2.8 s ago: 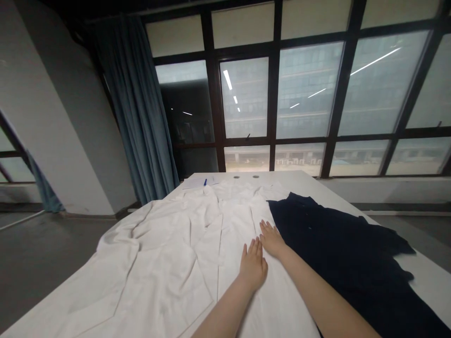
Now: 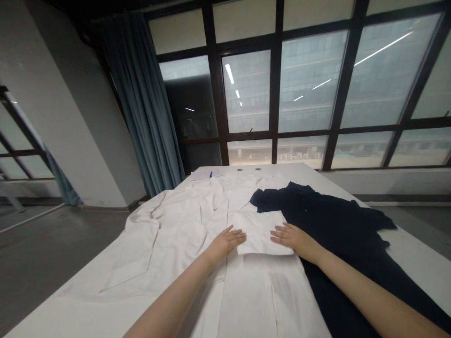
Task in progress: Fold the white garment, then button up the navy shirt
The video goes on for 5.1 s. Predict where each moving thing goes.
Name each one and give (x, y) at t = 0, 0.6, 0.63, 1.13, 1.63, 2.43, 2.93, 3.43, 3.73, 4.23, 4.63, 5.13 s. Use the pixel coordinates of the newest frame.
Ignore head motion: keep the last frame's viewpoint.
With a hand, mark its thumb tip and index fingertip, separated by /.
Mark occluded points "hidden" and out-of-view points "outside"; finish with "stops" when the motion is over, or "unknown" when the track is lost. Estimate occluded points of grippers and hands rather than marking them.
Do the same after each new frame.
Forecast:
white folded garment: (262, 253) (261, 252) (261, 252) (261, 252) (261, 252) (265, 255) (263, 260) (263, 260) (263, 258) (263, 253) (263, 241) (263, 235)
left hand: (239, 247)/(249, 243) (251, 284)/(261, 260) (250, 282)/(259, 261) (249, 224)/(245, 215) (243, 224)/(231, 218) unknown
right hand: (285, 243)/(270, 242) (282, 282)/(269, 260) (285, 281)/(272, 261) (263, 224)/(264, 215) (276, 220)/(283, 215) (287, 261)/(292, 227) outside/(268, 335) unknown

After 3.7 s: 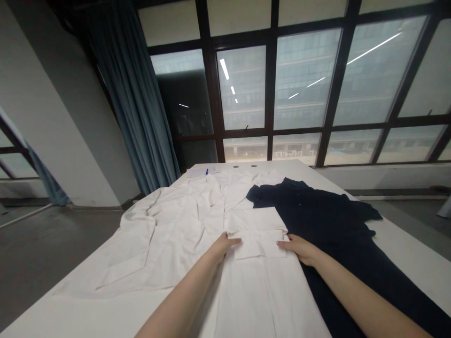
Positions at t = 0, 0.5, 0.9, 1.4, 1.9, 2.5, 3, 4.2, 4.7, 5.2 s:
white folded garment: (259, 250) (259, 246) (258, 234) (259, 228) (263, 285) (263, 289) (263, 287) (322, 237) (301, 244) (273, 246)
navy short-sleeved shirt: (326, 237) (326, 237) (326, 237) (326, 237) (326, 237) (326, 237) (326, 237) (326, 237) (304, 235) (276, 241)
left hand: (241, 238)/(234, 233) (238, 230)/(237, 234) (238, 224)/(239, 217) (233, 228)/(233, 221) (222, 276)/(234, 277) (256, 262)/(253, 243) (233, 260)/(220, 244) (292, 219)/(290, 218) (269, 230)/(268, 231) (244, 231)/(244, 229)
right hand: (278, 242)/(277, 236) (277, 224)/(273, 228) (275, 220)/(272, 209) (281, 223)/(278, 216) (304, 275)/(290, 275) (260, 263)/(257, 245) (284, 264)/(292, 243) (344, 228)/(337, 226) (320, 234)/(321, 226) (292, 231)/(291, 221)

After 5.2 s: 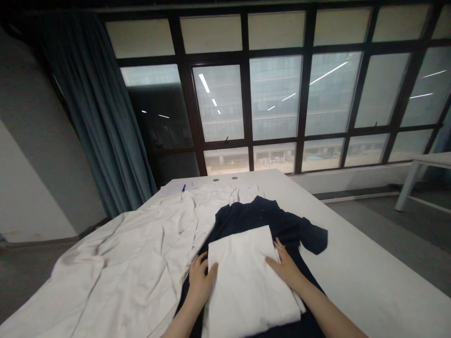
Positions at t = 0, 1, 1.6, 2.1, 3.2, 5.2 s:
white folded garment: (247, 277) (313, 216) (313, 223) stops
navy short-sleeved shirt: (252, 268) (252, 244) (255, 255) (255, 255) (249, 266) (240, 270)
left hand: (215, 262)/(216, 259) (294, 210)/(291, 206) (223, 214)/(220, 212) (228, 221)/(224, 213) (202, 263)/(197, 259) unknown
right hand: (266, 256)/(266, 242) (336, 212)/(332, 204) (275, 257)/(271, 241) (274, 215)/(276, 215) (297, 233)/(305, 218) (263, 219)/(264, 215)

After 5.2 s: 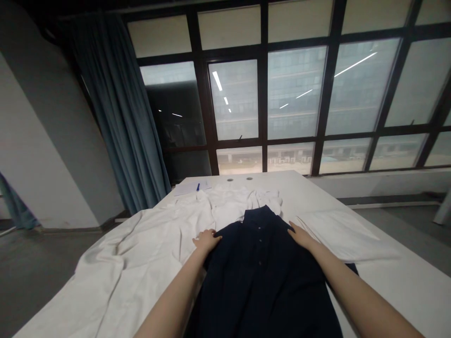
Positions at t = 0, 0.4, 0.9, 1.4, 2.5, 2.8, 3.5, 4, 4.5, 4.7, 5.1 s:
navy short-sleeved shirt: (261, 282) (259, 279) (240, 283) (240, 286) (245, 295) (238, 281) (238, 281) (241, 273) stops
right hand: (289, 229)/(289, 223) (285, 224)/(285, 222) (262, 217)/(267, 208) (295, 233)/(297, 233) (289, 241)/(289, 233) (239, 234)/(237, 237) (238, 230)/(236, 232) (239, 230)/(237, 230) (236, 227)/(237, 230) stops

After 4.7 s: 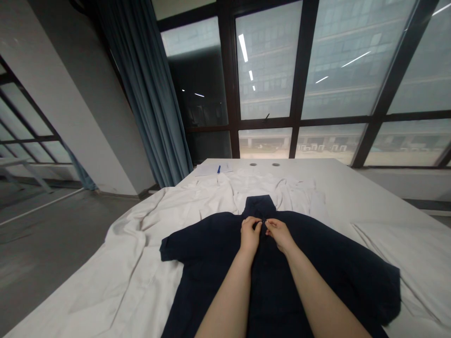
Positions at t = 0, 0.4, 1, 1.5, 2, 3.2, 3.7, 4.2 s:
navy short-sleeved shirt: (265, 272) (264, 273) (265, 274) (265, 273) (265, 273) (263, 283) stops
left hand: (260, 223)/(263, 222) (261, 223)/(264, 224) (262, 222)/(265, 222) (263, 224)/(267, 223) (261, 222)/(264, 220) (257, 240)/(259, 238) (261, 240)/(264, 242) (264, 242)/(267, 241)
right hand: (264, 221)/(264, 223) (263, 222)/(263, 224) (265, 223)/(266, 226) (266, 220)/(268, 224) (265, 218)/(267, 222) (265, 237)/(270, 245) (269, 240)/(272, 246) (269, 239)/(270, 244)

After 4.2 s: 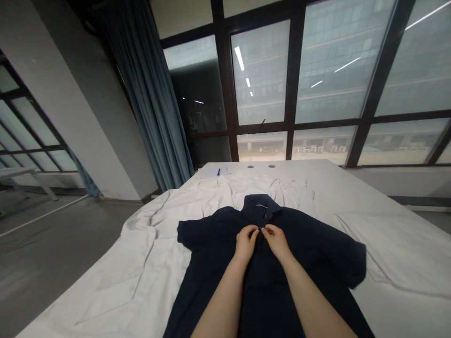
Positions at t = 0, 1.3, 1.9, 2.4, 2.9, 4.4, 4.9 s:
navy short-sleeved shirt: (261, 269) (258, 268) (256, 276) (262, 277) (263, 278) (260, 289) (261, 295)
left hand: (257, 231)/(260, 230) (242, 222)/(242, 222) (246, 249)/(251, 248) (259, 251)/(261, 251) (257, 249)/(262, 250) (257, 296)/(254, 288) (242, 284)/(244, 286)
right hand: (261, 228)/(263, 233) (271, 220)/(270, 223) (257, 246)/(257, 252) (267, 247)/(264, 249) (264, 248)/(265, 254) (259, 283)/(262, 291) (270, 283)/(271, 282)

